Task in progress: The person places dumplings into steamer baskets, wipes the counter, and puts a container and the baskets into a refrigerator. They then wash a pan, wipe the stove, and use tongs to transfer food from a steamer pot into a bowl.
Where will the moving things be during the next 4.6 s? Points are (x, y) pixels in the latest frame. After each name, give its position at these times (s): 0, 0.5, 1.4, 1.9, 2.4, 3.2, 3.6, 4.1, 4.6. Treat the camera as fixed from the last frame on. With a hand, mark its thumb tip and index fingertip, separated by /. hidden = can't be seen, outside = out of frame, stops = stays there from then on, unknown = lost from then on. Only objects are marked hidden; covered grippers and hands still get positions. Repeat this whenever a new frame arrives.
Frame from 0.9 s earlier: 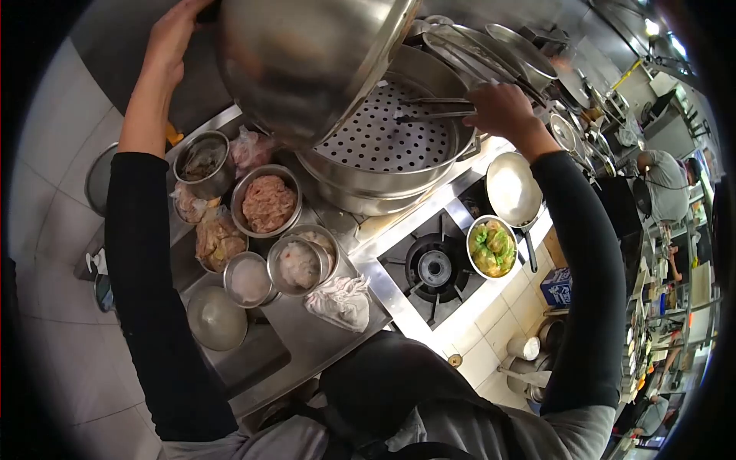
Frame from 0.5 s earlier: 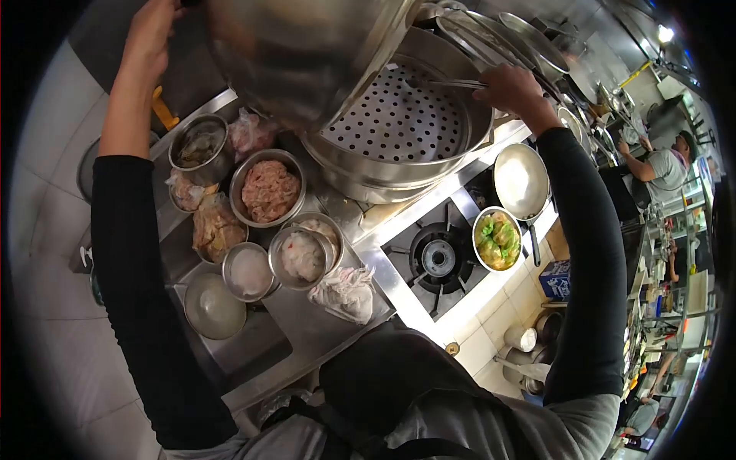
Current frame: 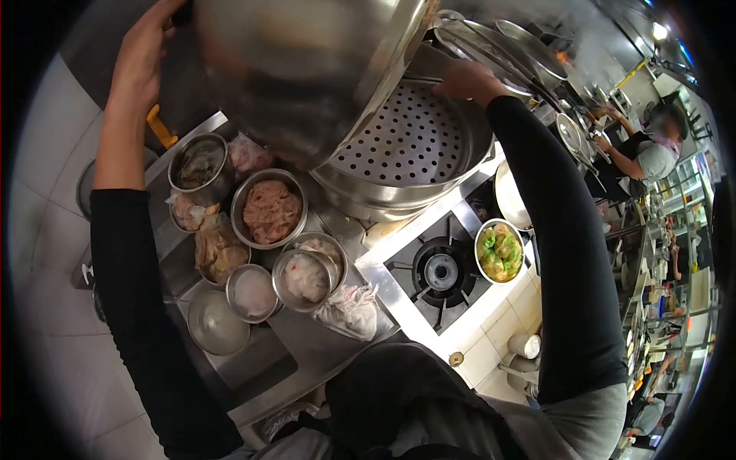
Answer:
large domed steel steamer lid: (308, 67) (317, 58) (329, 46) (307, 43) (400, 89) stops
metal tongs: (423, 80) (423, 75) (453, 67) (472, 63) (596, 294) (295, 382) (231, 358) (159, 319) (167, 275)
left hand: outside outside outside outside (439, 5)/outside outside (135, 449)/(129, 436) (108, 394)/(105, 387) (117, 392)/(115, 384)
right hand: (440, 90)/(452, 85) (429, 76)/(452, 86) (432, 82)/(436, 75) (492, 77)/(499, 76) (590, 341)/(590, 328) (344, 382)/(336, 366) (263, 368)/(259, 349) (181, 332)/(179, 317) (174, 296)/(182, 297)

